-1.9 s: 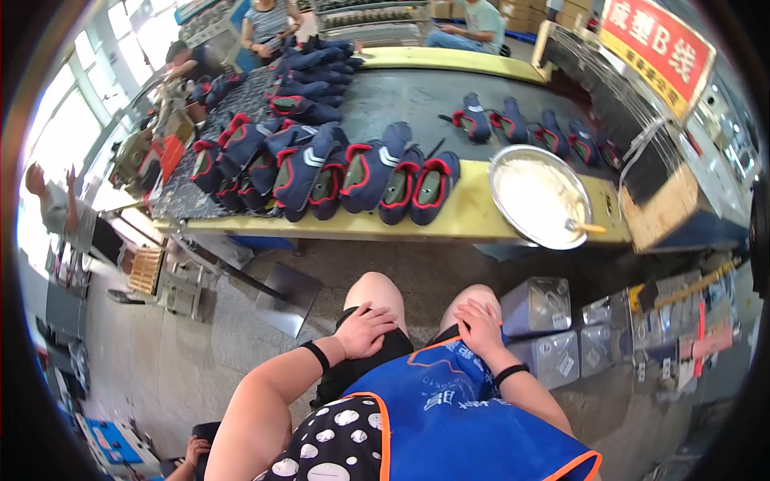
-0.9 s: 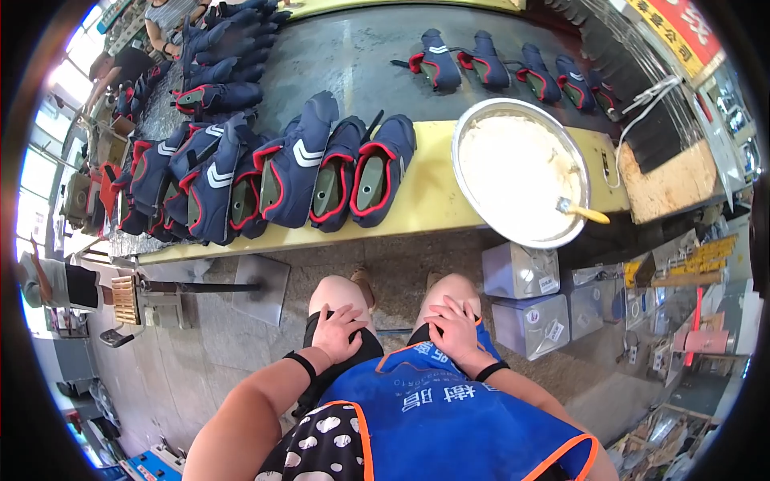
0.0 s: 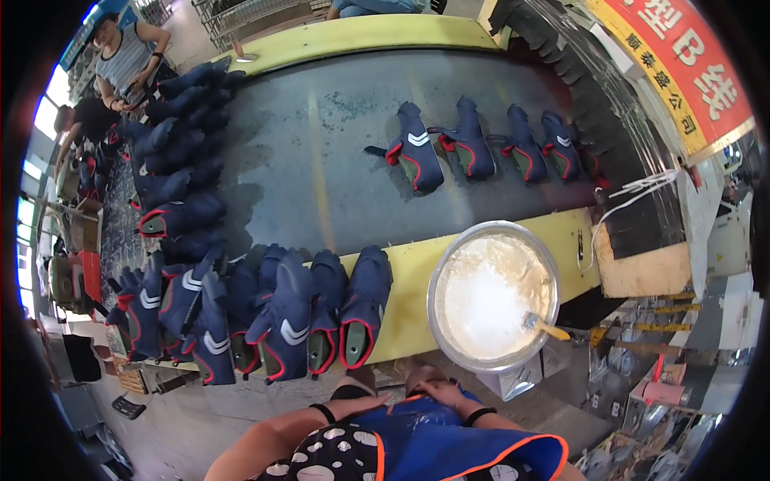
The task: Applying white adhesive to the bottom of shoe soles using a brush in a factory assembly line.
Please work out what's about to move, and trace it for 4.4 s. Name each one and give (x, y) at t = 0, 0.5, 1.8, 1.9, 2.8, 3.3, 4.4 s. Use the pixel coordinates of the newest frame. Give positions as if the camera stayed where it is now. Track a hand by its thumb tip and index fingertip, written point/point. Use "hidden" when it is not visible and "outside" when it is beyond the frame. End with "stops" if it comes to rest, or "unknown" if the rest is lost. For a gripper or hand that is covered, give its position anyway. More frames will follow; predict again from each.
yellow-handled glue brush: (545, 326) (545, 326) (556, 312) (547, 315) (574, 326) (579, 337) (554, 298)
navy shoe with red trim: hidden hidden hidden hidden hidden (184, 132) (273, 311)
left hand: (388, 396)/(392, 414) (337, 378)/(331, 373) (293, 344)/(253, 329) (304, 343)/(249, 311) (152, 193)/(142, 188) (182, 145)/(168, 121) (272, 248)/(256, 250)
right hand: (420, 388)/(417, 389) (516, 373)/(506, 376) (554, 311)/(553, 308) (545, 311)/(547, 310) (574, 320)/(567, 320) (580, 329)/(574, 333) (555, 290)/(544, 292)

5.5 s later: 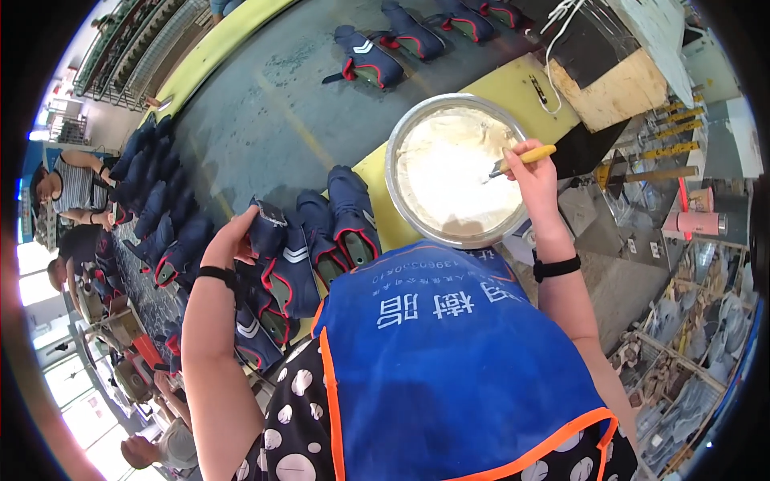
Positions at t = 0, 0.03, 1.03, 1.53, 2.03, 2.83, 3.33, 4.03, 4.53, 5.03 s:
yellow-handled glue brush: (521, 159) (521, 159) (499, 166) (481, 216) (484, 192) (486, 182) (493, 134) (483, 128) (494, 135) (556, 171)
navy shoe with red trim: (266, 232) (266, 233) (346, 220) (394, 224) (397, 236) (387, 203) (397, 208) (384, 215) (381, 202) (343, 93)
left hand: (258, 208)/(256, 233) (259, 206)/(257, 231) (320, 252)/(316, 200) (371, 237)/(386, 198) (363, 246)/(385, 210) (363, 240)/(369, 177) (366, 242)/(377, 176) (343, 220)/(382, 205) (352, 222)/(369, 179) (345, 85)/(328, 89)
right hand: (508, 151)/(512, 155) (507, 152)/(511, 156) (490, 165)/(495, 161) (474, 211)/(469, 202) (476, 197)/(479, 187) (471, 175)/(481, 183) (480, 133)/(495, 140) (468, 139)/(470, 129) (477, 135)/(483, 142) (549, 164)/(550, 170)

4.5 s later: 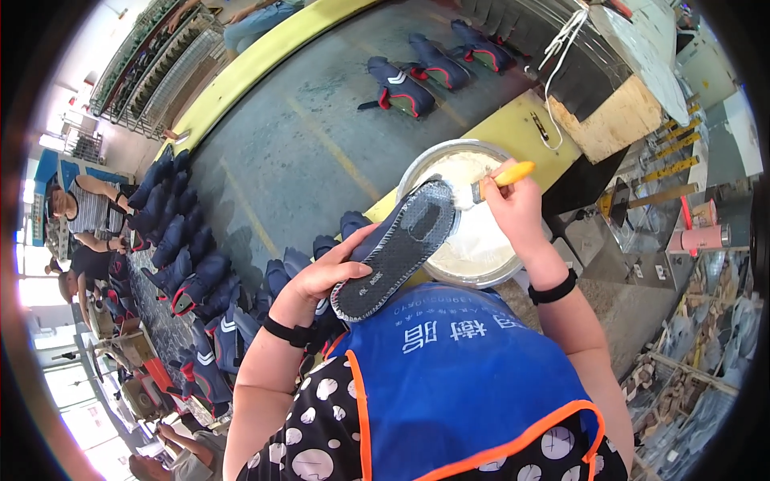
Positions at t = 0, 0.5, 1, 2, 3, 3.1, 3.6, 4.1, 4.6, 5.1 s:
yellow-handled glue brush: (497, 182) (557, 209) (566, 229) (517, 193) (527, 218) (526, 218) (514, 207) (484, 212) (506, 211) (490, 246)
navy shoe with red trim: (393, 250) (357, 141) (356, 125) (380, 100) stops
navy shoe with white chevrons: hidden (318, 312) (317, 300) (314, 278) (373, 246) (371, 245) (324, 292) (315, 274) (373, 264) (415, 262)
left hand: (368, 269)/(383, 227) (357, 133)/(341, 135) (370, 142)/(351, 134) (336, 309)/(294, 279) (355, 252)/(355, 241) (351, 253)/(353, 242) (293, 290)/(285, 279) (336, 313)/(289, 279) (348, 310)/(348, 256) (392, 283)/(403, 252)
right hand: (481, 183)/(487, 189) (550, 204)/(552, 209) (567, 223)/(566, 230) (512, 187)/(511, 190) (523, 213)/(523, 218) (523, 213)/(523, 218) (512, 202)/(511, 207) (480, 213)/(485, 210) (498, 213)/(503, 210) (485, 246)/(480, 237)

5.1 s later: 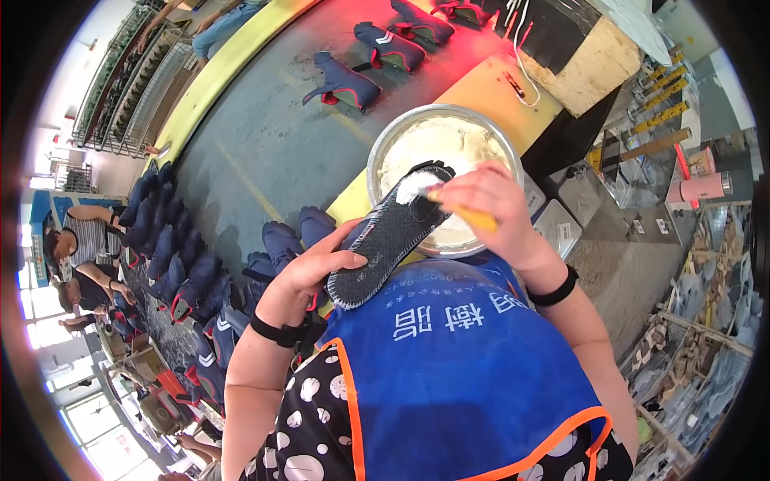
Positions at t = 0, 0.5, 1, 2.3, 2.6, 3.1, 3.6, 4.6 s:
yellow-handled glue brush: (457, 207) (473, 173) (474, 162) (459, 153) (433, 184) (510, 135) (552, 178) (478, 109)
navy shoe with white chevrons: (387, 236) (386, 242) (381, 234) (385, 245) (379, 247) (334, 186) (325, 121) (339, 96)
left hand: (361, 259)/(375, 227) (351, 269)/(371, 235) (348, 272)/(359, 222) (337, 265)/(371, 236) (338, 265)/(367, 234) (303, 209)/(322, 186) (340, 126)/(305, 121) (173, 298)/(162, 305)
right hand: (452, 208)/(444, 198) (463, 177)/(466, 170) (459, 156)/(474, 163) (445, 173)/(444, 164) (423, 194)/(421, 186) (498, 134)/(502, 136) (556, 171)/(555, 178) (476, 101)/(474, 107)

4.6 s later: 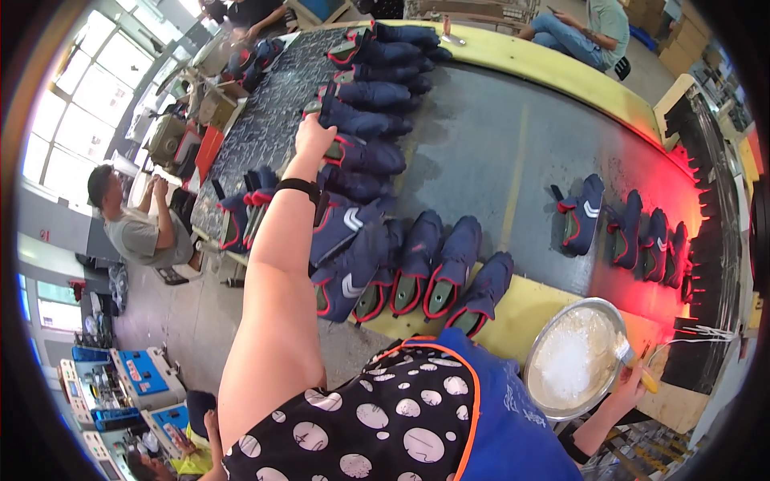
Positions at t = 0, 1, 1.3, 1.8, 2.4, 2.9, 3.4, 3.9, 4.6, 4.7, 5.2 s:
yellow-handled glue brush: (636, 367) (623, 374) (617, 388) (578, 369) (593, 386) (577, 410) (595, 401) (604, 396) (620, 390) (622, 392) (622, 428)
navy shoe with red trim: (361, 120) (473, 302) (478, 317) (500, 323) (568, 371) (568, 388) (569, 395) (569, 387) (585, 384) (586, 389) (608, 384)
left hand: (333, 128)/(314, 114) (440, 231)/(420, 234) (470, 263)/(443, 270) (436, 321)/(469, 277) (529, 346)/(541, 318) (543, 361)/(542, 345) (539, 362)/(537, 350) (526, 360)/(547, 333) (532, 363)/(571, 326) (530, 365)/(573, 331) (532, 353)/(585, 335)
right hand: (642, 365)/(636, 363) (629, 371)/(626, 370) (620, 386)/(620, 384) (578, 367)/(580, 370) (590, 382)/(595, 382) (570, 409)/(580, 404) (588, 397)/(596, 396) (603, 387)/(602, 396) (619, 381)/(618, 390) (623, 383)/(624, 389) (626, 413)/(624, 419)

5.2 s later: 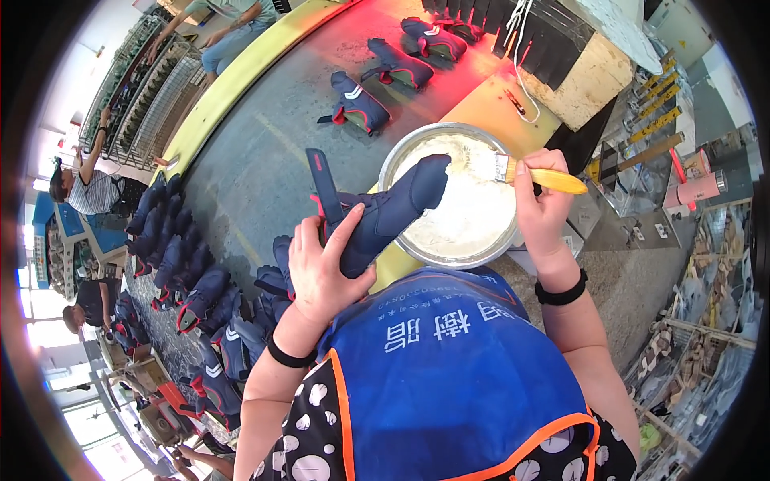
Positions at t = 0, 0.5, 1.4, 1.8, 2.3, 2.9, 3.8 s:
yellow-handled glue brush: (538, 176) (528, 200) (467, 173) (431, 160) (415, 114) (511, 143) (482, 143)
navy shoe with red trim: (387, 213) (383, 209) (375, 212) (368, 207) (357, 201) (313, 159) (325, 128)
left hand: (362, 265)/(357, 206) (349, 258)/(352, 203) (361, 256)/(344, 199) (353, 243)/(337, 196) (333, 231)/(334, 189) (311, 151)/(296, 162) (341, 264)/(319, 265)
right hand: (518, 165)/(524, 170) (503, 200)/(512, 202) (452, 165)/(460, 168) (417, 159)/(430, 162) (409, 109)/(414, 109) (506, 140)/(509, 142) (477, 137)/(480, 140)

